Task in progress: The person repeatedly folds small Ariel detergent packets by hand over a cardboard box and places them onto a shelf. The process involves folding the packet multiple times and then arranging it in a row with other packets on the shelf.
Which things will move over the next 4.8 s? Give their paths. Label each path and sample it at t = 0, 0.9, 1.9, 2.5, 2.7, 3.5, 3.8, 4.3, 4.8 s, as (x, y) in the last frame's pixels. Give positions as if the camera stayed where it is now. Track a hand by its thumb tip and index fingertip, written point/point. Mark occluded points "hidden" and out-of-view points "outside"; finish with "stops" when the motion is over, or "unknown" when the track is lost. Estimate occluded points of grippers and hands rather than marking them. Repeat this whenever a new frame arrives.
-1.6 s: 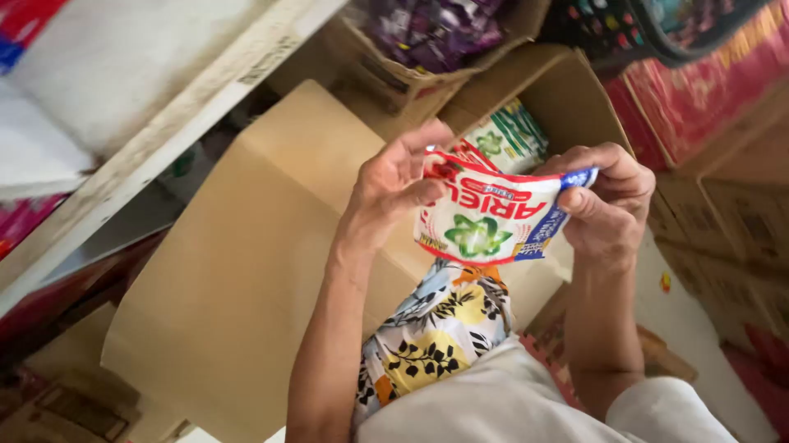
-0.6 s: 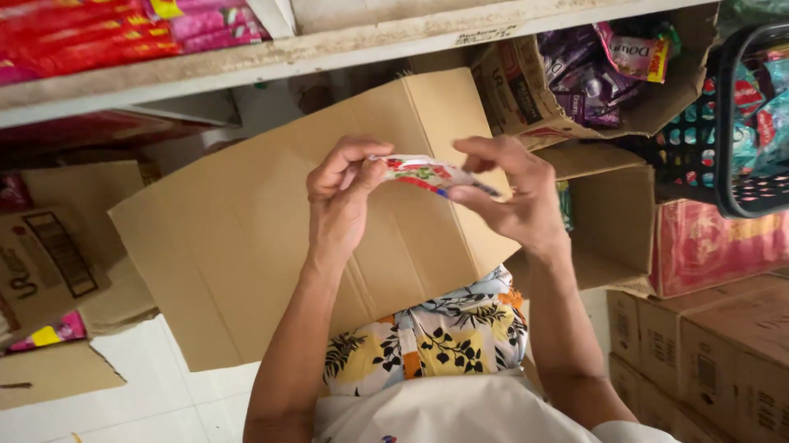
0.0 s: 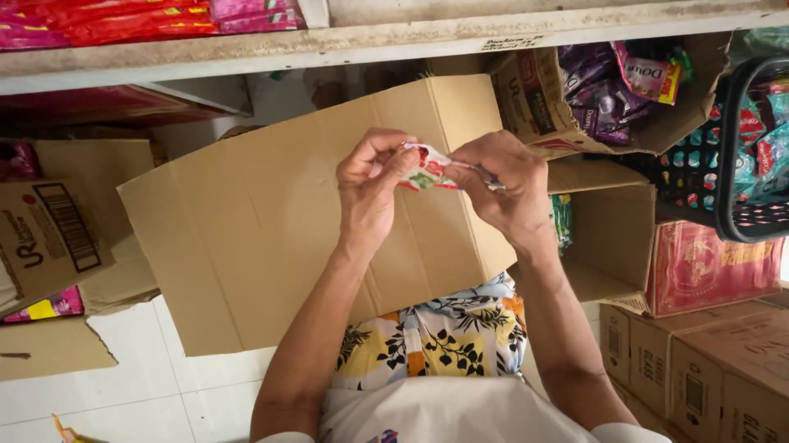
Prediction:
white and red Ariel detergent packet: (433, 170) (435, 173) (440, 182) (432, 184) (434, 186) (442, 189) (436, 184) (439, 183) (443, 184)
left hand: (412, 155)/(412, 145) (405, 144)/(402, 137) (417, 154)/(416, 149) (413, 154)/(410, 153) (424, 160)/(421, 160) (433, 159)/(426, 151) (423, 157)/(417, 151) (417, 165)/(416, 161) (425, 171)/(421, 166)
right hand: (444, 170)/(452, 160) (434, 169)/(443, 142) (434, 175)/(446, 156) (431, 172)/(441, 161) (435, 161)/(443, 152) (438, 170)/(447, 151) (450, 171)/(456, 158) stops

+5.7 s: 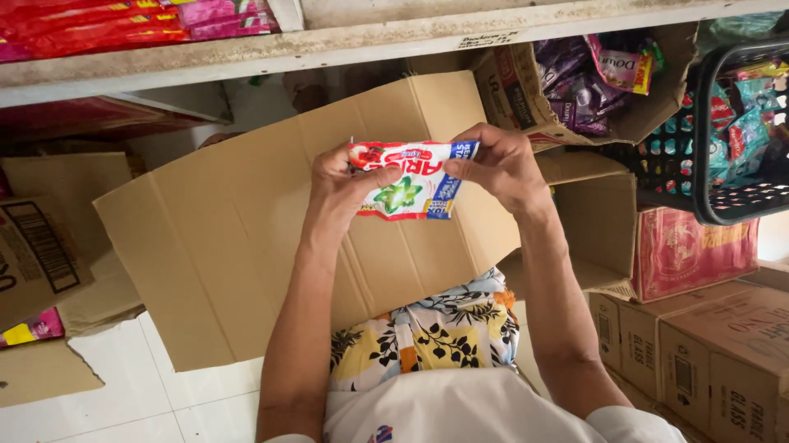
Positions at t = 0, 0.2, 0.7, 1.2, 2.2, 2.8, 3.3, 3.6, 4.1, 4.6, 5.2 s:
white and red Ariel detergent packet: (408, 178) (413, 173) (430, 165) (428, 162) (425, 157) (421, 163) (425, 161) (414, 164) (415, 159) (413, 165) (411, 168)
left hand: (398, 172)/(389, 160) (402, 178)/(393, 149) (423, 169)/(419, 159) (413, 156)/(417, 152) (421, 165)/(400, 165) (399, 163)/(398, 162) (405, 167)/(400, 165) (396, 164)/(389, 158) (406, 171)/(395, 146) (392, 185)/(391, 165) (402, 183)/(395, 162)
right hand: (449, 170)/(450, 152) (450, 168)/(457, 152) (443, 172)/(452, 153) (445, 158)/(446, 144) (445, 150)/(449, 139) (428, 175)/(421, 156) (410, 172)/(419, 148) (414, 176)/(421, 160) (417, 165)/(428, 150) (421, 177)/(421, 156) (419, 178)/(422, 145)

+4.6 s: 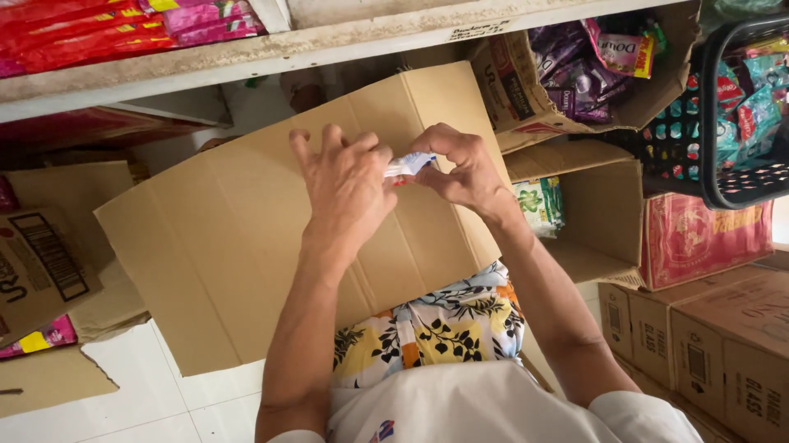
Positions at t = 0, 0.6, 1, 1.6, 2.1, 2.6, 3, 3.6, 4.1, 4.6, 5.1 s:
white and red Ariel detergent packet: (406, 166) (403, 169) (396, 172) (400, 170) (391, 176) (388, 182) (388, 185) (387, 185) (391, 182) (392, 172) (385, 169)
left hand: (385, 187)/(384, 167) (395, 185)/(387, 164) (380, 179)/(372, 171) (386, 182)/(385, 170) (375, 185)/(376, 165) (391, 201)/(360, 182) (392, 201)/(375, 175) (391, 202)/(382, 155) (399, 187)/(393, 155) (396, 180)/(382, 145) (389, 170)/(380, 145)
right hand: (415, 177)/(413, 157) (412, 179)/(413, 146) (413, 176)/(415, 160) (416, 163)/(418, 146) (409, 184)/(412, 171) (405, 183)/(407, 169) (403, 197)/(396, 167) (414, 186)/(411, 171) (411, 176)/(414, 160) (414, 179)/(418, 127) (409, 166)/(406, 143)

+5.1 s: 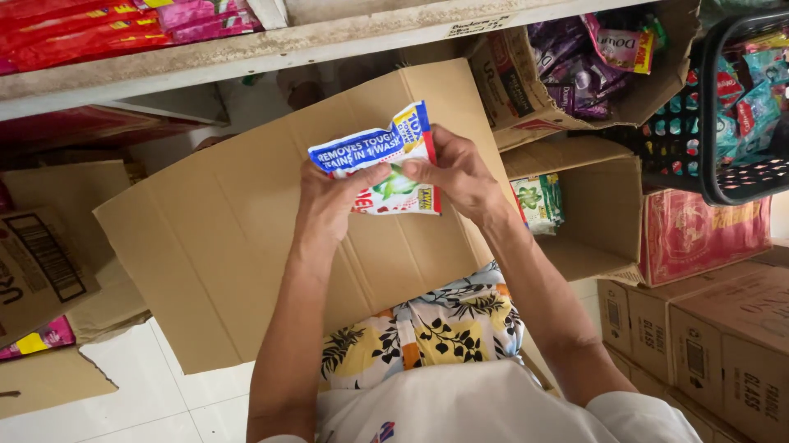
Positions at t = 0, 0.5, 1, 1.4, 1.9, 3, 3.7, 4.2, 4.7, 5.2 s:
white and red Ariel detergent packet: (382, 167) (409, 182) (406, 174) (409, 173) (414, 181) (416, 186) (415, 188) (410, 176) (410, 168) (403, 175)
left hand: (387, 169)/(377, 143) (402, 196)/(402, 160) (394, 171)/(391, 160) (400, 168)/(398, 152) (414, 185)/(380, 176) (407, 163)/(401, 154) (407, 172)/(400, 160) (410, 187)/(406, 170) (394, 192)/(391, 129) (386, 165)/(385, 143)
right hand: (406, 164)/(404, 140) (425, 174)/(419, 163) (462, 168)/(459, 159) (458, 170)/(458, 159) (451, 164)/(449, 157) (435, 166)/(434, 161) (432, 186)/(430, 169) (456, 173)/(449, 148) (447, 165)/(461, 159) (449, 145)/(451, 141)

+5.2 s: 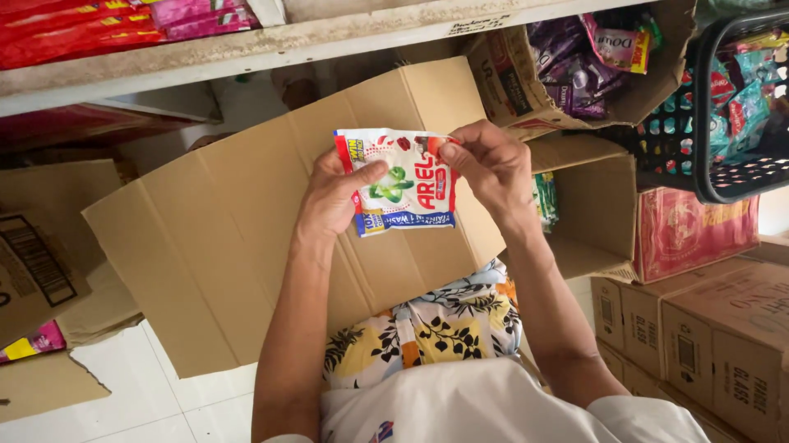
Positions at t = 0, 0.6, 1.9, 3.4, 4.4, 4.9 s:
white and red Ariel detergent packet: (399, 180) (401, 195) (399, 210) (396, 212) (398, 214) (399, 208)
left hand: (382, 169)/(381, 146) (371, 166)/(375, 157) (391, 175)/(386, 169) (378, 164)/(373, 172) (395, 179)/(384, 177) (393, 200)/(381, 182)
right hand: (445, 149)/(447, 145) (446, 151)/(448, 149) (413, 179)/(415, 172) (402, 191)/(401, 178) (404, 186)/(408, 179) (400, 209)/(402, 180)

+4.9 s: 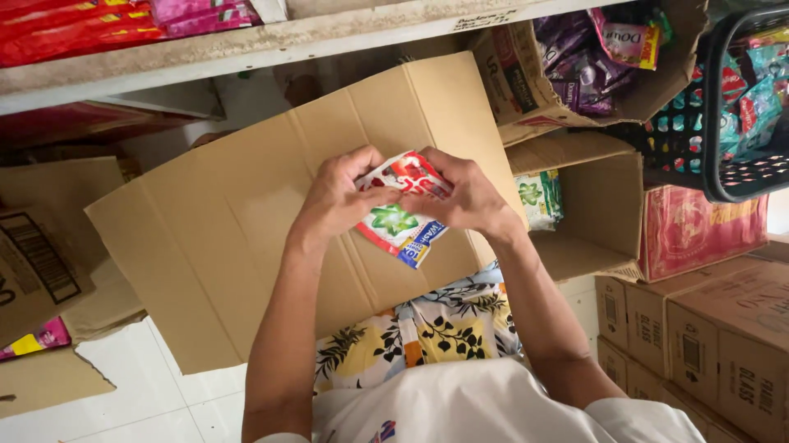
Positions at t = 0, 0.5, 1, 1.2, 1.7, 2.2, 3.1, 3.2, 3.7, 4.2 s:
white and red Ariel detergent packet: (402, 207) (405, 169) (416, 156) (402, 161) (408, 150) (403, 137) outside outside hidden hidden
left hand: (395, 199)/(383, 180) (383, 176)/(381, 157) (378, 190)/(368, 157) (376, 184)/(356, 155) (374, 179)/(345, 127) (349, 155)/(356, 135) (380, 14)/outside outside unknown
right hand: (403, 208)/(405, 178) (428, 172)/(437, 153) (441, 157)/(461, 115) (448, 172)/(461, 128) (454, 147)/(458, 116) (469, 135)/(465, 111) outside outside unknown

